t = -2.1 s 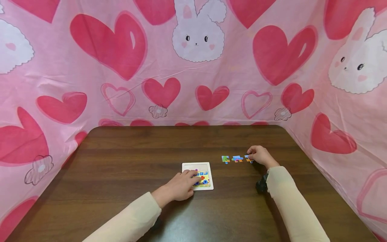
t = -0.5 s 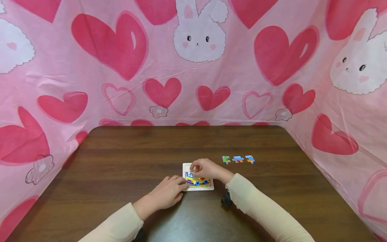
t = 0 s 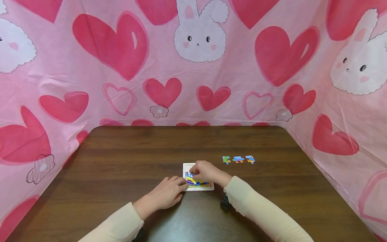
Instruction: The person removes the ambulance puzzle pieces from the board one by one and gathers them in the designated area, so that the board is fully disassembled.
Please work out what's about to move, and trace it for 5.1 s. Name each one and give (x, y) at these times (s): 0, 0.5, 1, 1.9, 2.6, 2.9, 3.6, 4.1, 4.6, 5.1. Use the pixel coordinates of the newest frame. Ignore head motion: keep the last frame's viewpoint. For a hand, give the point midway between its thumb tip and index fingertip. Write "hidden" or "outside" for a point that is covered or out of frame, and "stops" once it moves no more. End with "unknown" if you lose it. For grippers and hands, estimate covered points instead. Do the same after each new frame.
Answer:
puzzle piece with blue ambulance windshield: (190, 175) (190, 175) (190, 176) (190, 176) (190, 175) (190, 176) (191, 174) (194, 169) (211, 158) (228, 167)
right hand: (190, 178) (191, 177) (191, 176) (192, 177) (192, 176) (190, 176) (191, 175) (193, 169) (213, 159) (231, 166)

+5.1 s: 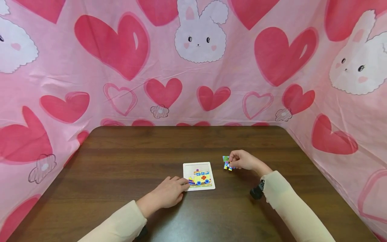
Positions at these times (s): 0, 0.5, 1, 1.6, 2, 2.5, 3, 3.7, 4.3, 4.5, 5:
right hand: (231, 165) (231, 169) (231, 168) (218, 161) (201, 170) (197, 179) (197, 177) (198, 173) stops

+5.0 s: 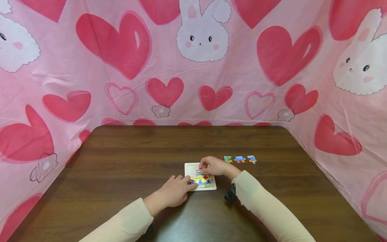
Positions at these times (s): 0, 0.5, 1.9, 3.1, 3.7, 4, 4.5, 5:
yellow puzzle piece with window and red siren: (200, 174) (200, 175) (201, 174) (242, 167) stops
right hand: (201, 173) (202, 177) (202, 174) (243, 164) (247, 169) (247, 169) (243, 162) (216, 166)

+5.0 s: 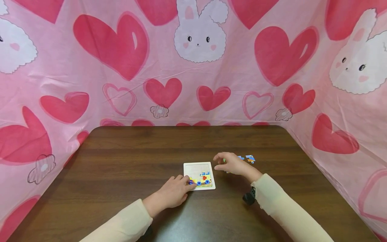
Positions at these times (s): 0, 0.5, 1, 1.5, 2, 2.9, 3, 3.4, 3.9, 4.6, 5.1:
right hand: (215, 166) (203, 178) (204, 180) (204, 179) (208, 178) stops

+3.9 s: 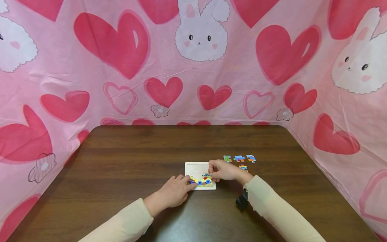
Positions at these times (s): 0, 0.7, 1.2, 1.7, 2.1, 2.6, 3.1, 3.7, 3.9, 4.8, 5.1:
puzzle piece with window and red cross: (207, 175) (206, 175) (206, 175) (207, 176) (207, 176) (207, 175) (206, 175) (206, 175) (207, 175) (229, 159) (247, 163)
right hand: (211, 177) (210, 176) (210, 176) (209, 177) (209, 178) (210, 177) (209, 177) (210, 177) (211, 176) (232, 160) (250, 163)

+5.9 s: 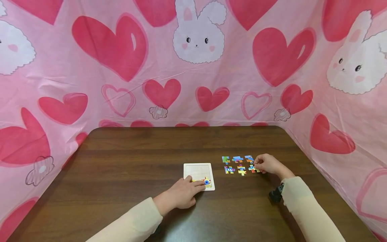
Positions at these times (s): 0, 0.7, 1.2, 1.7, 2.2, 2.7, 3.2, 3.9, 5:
yellow corner puzzle piece with blue bumper: hidden hidden hidden (191, 182) (191, 182) (191, 183) (192, 181) (199, 175) (233, 181)
left hand: (200, 195) (198, 195) (194, 196) (188, 196) (185, 197) stops
right hand: (256, 168) (256, 169) (237, 162) (208, 172) (191, 181) (192, 186) (192, 182) (200, 174) (232, 179)

